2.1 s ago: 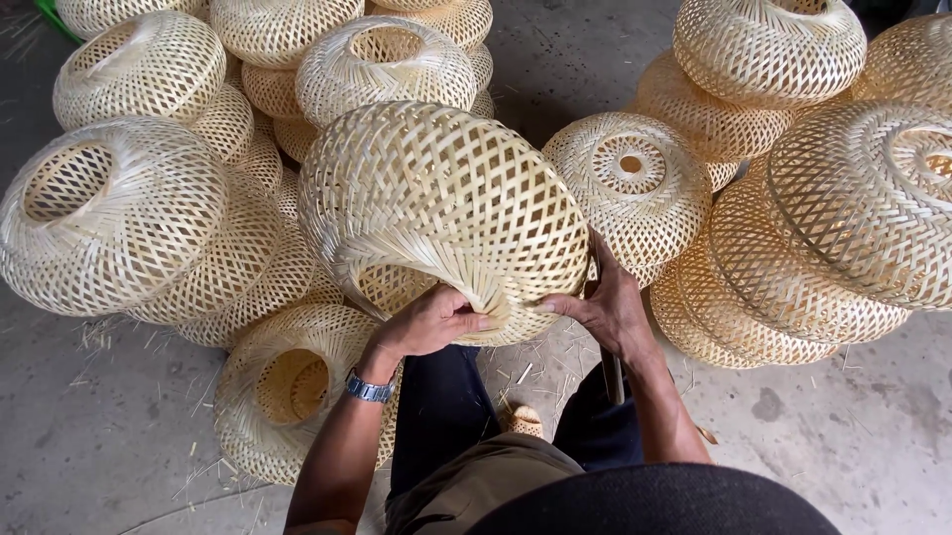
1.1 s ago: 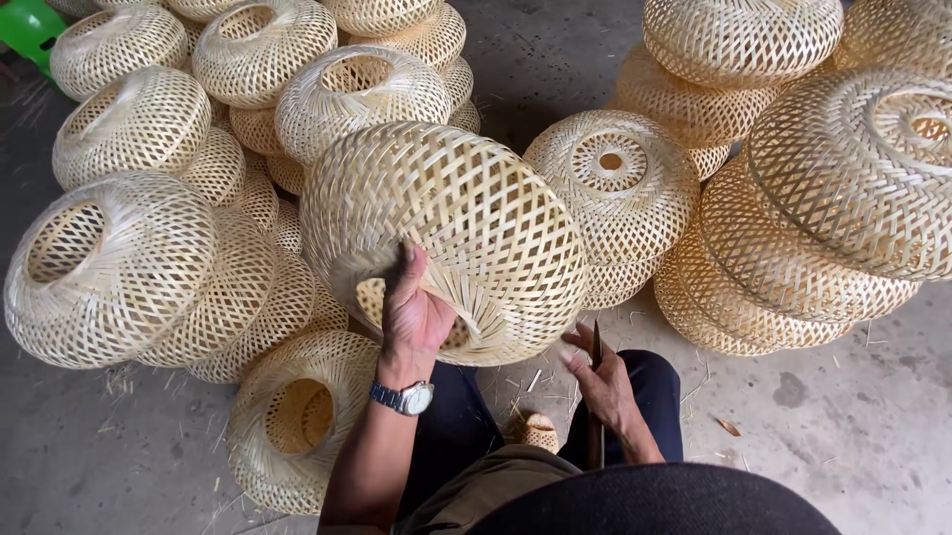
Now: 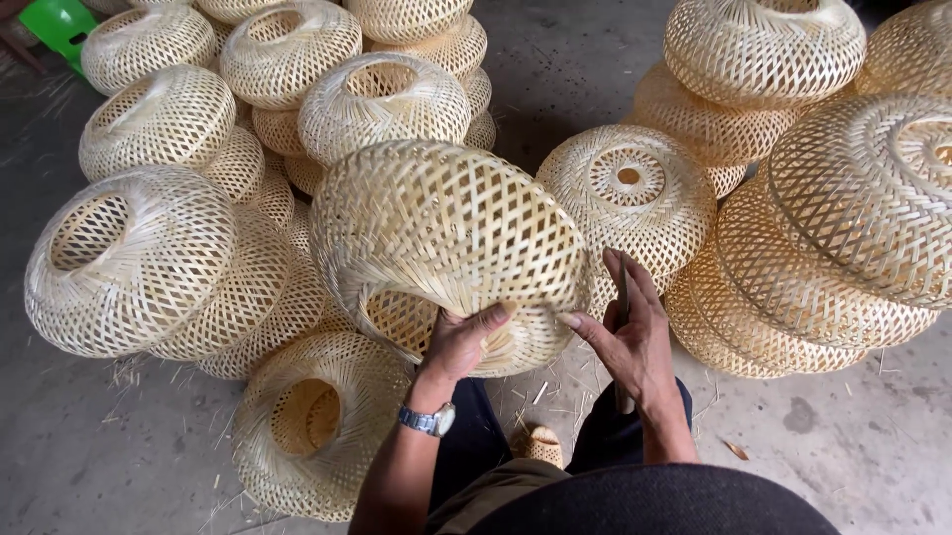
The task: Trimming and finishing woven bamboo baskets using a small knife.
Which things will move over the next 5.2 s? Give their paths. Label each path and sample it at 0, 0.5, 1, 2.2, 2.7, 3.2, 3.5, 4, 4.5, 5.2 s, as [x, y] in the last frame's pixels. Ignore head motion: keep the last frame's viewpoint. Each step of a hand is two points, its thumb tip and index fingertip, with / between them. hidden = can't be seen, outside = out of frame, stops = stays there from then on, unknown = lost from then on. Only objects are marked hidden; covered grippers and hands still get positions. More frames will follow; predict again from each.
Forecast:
round woven bamboo basket: [449, 256] [469, 254] [470, 264] [479, 229] [438, 232] [454, 237] [463, 231] [441, 239] [443, 228] [443, 231]
small knife: [623, 334] hidden hidden [649, 318] [633, 330] [613, 330] [598, 343] [603, 339] [593, 337] [598, 330]
left hand: [498, 314]/[504, 284] [534, 329]/[544, 312] [542, 338]/[550, 324] [469, 251]/[470, 232] [478, 265]/[482, 239] [501, 313]/[512, 283] [489, 281]/[485, 265] [490, 282]/[475, 253] [500, 282]/[478, 248] [491, 299]/[481, 280]
right hand: [568, 319]/[613, 252] [557, 296]/[615, 226] [561, 300]/[621, 234] [589, 299]/[627, 249] [585, 312]/[612, 250] [562, 319]/[575, 286] [552, 320]/[568, 284] [533, 311]/[575, 252] [538, 302]/[569, 258] [532, 298]/[580, 241]

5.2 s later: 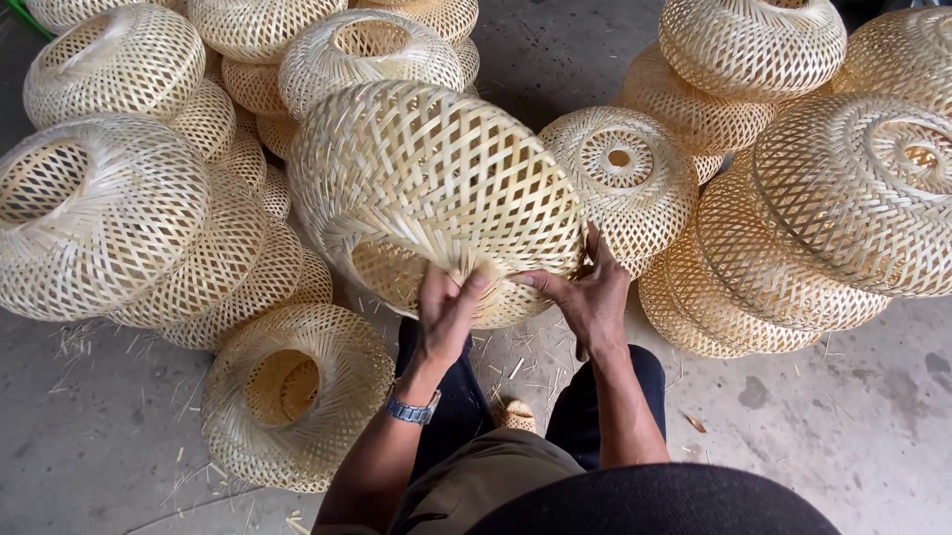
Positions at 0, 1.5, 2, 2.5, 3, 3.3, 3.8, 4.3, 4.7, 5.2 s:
round woven bamboo basket: [436, 204] [434, 201] [430, 209] [436, 198] [417, 191] [423, 204] [423, 182] [427, 208] stops
left hand: [481, 275]/[471, 256] [477, 256]/[450, 224] [436, 238]/[434, 234] [408, 229]/[415, 221] [451, 247]/[435, 216] [410, 232]/[410, 246] [420, 279]/[417, 302] [419, 244]/[415, 242] [386, 250]/[393, 236] [440, 253]/[420, 225]
right hand: [523, 275]/[570, 223] [514, 293]/[575, 213] [519, 309]/[588, 228] [522, 284]/[579, 219] [513, 289]/[559, 219] [505, 311]/[557, 228] [522, 283]/[575, 214] [500, 306]/[584, 212] [513, 299]/[571, 227] [509, 302]/[575, 215]

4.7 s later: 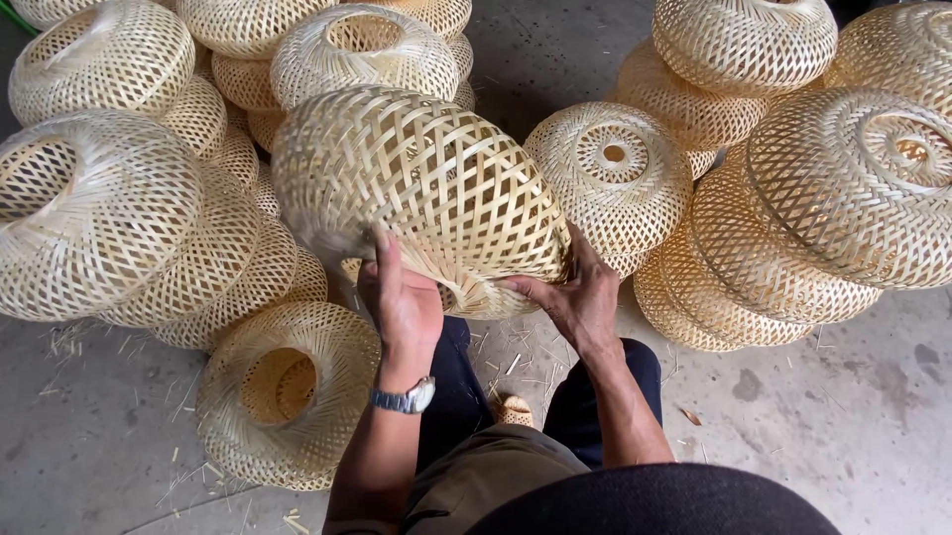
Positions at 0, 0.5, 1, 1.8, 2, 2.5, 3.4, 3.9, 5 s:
round woven bamboo basket: [421, 201] [416, 202] [435, 205] [427, 210] [404, 213] [403, 221] [399, 223] [403, 207] [383, 226]
small knife: hidden hidden hidden hidden hidden [553, 285] [619, 349] [561, 293] hidden
left hand: [380, 241]/[387, 226] [435, 242]/[414, 214] [414, 230]/[418, 229] [470, 237]/[429, 194] [463, 236]/[414, 199] [457, 242]/[406, 205] [438, 244]/[394, 212] [423, 248]/[384, 212] [456, 246]/[402, 218]
right hand: [510, 289]/[567, 216] [505, 291]/[571, 203] [510, 299]/[581, 224] [530, 271]/[589, 194] [584, 265]/[587, 224] [529, 279]/[554, 223] [612, 269]/[638, 243] [536, 288]/[561, 225] [507, 289]/[514, 246]

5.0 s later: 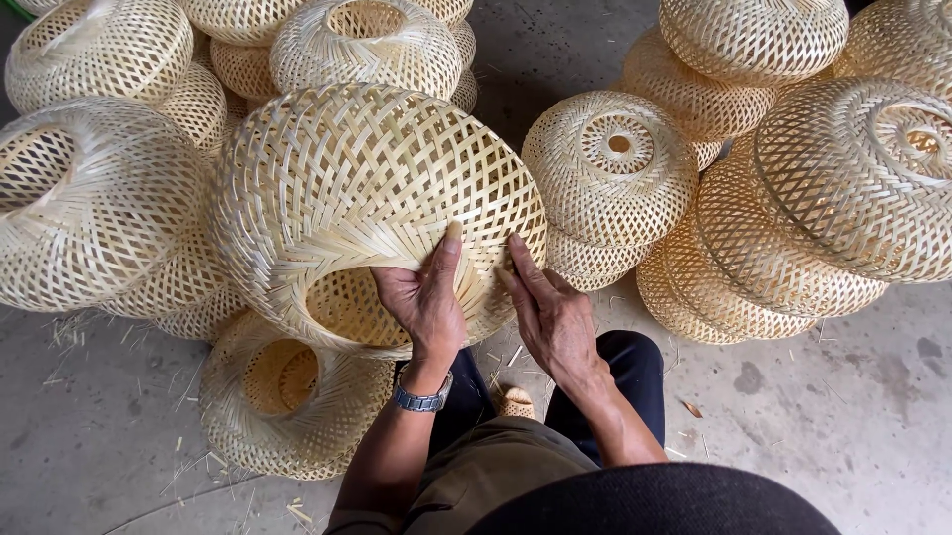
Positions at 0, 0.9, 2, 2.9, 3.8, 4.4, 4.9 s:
round woven bamboo basket: [379, 220] [389, 218] [415, 217] [410, 207] [403, 212] [407, 217] [397, 212]
small knife: hidden [545, 302] hidden [550, 292] [544, 293] [533, 323] [570, 318]
left hand: [453, 239]/[398, 211] [420, 222]/[383, 198] [457, 216]/[421, 175] [450, 210]/[407, 173] [449, 217]/[405, 186] [441, 223]/[405, 201] [454, 235]/[410, 210]
right hand: [506, 282]/[513, 239] [526, 297]/[542, 243] [563, 284]/[562, 251] [527, 296]/[548, 235] [521, 294]/[546, 235] [516, 320]/[520, 275] [512, 281]/[527, 228]

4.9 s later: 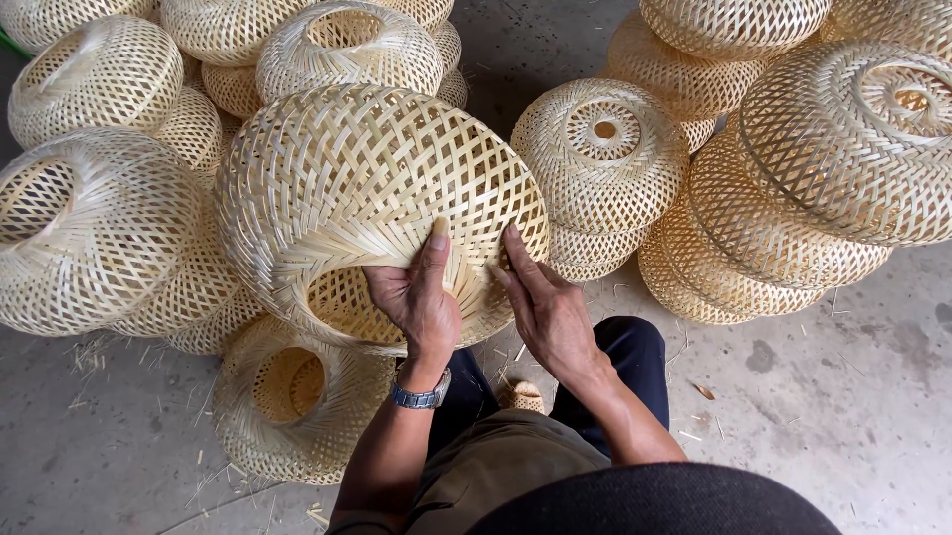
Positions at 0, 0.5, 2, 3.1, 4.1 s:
round woven bamboo basket: [382, 218] [404, 202] [426, 229] [419, 197] [416, 205]
small knife: [564, 314] [599, 307] [577, 315] [586, 313] [581, 300]
left hand: [439, 237]/[396, 215] [463, 256]/[434, 203] [436, 246]/[409, 226] [467, 245]/[419, 196] [452, 248]/[412, 205]
right hand: [500, 280]/[510, 226] [562, 261]/[590, 219] [517, 277]/[544, 244] [514, 281]/[560, 210] [545, 286]/[574, 223]

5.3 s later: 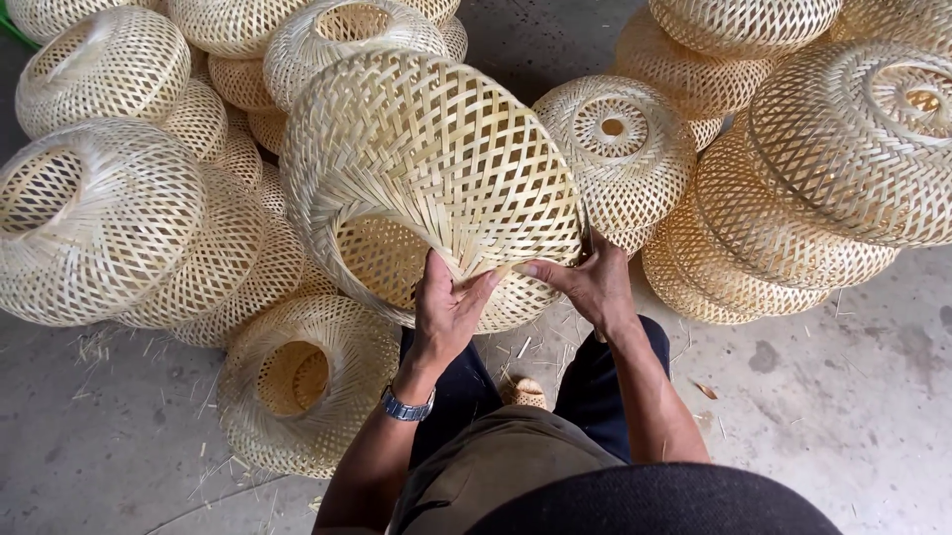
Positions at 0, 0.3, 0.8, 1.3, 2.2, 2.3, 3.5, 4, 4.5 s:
round woven bamboo basket: [431, 192] [436, 206] [427, 201] [412, 208] [399, 202] [392, 199] [401, 177] [369, 186] [364, 178]
small knife: [592, 282] [588, 287] hidden hidden hidden hidden [587, 323] [581, 317] [557, 342]
left hand: [494, 275]/[469, 233] [462, 244]/[434, 210] [484, 259]/[447, 208] [457, 240]/[424, 207] [480, 250]/[435, 202] [479, 250]/[436, 202] [442, 260]/[407, 202] [464, 264]/[414, 196] [489, 257]/[434, 193]
right hand: [525, 271]/[554, 227] [525, 284]/[557, 245] [520, 292]/[577, 212] [577, 269]/[588, 223] [532, 280]/[536, 239] [557, 265]/[564, 227] [558, 261]/[563, 207] [571, 229]/[566, 203] [548, 309]/[536, 313]

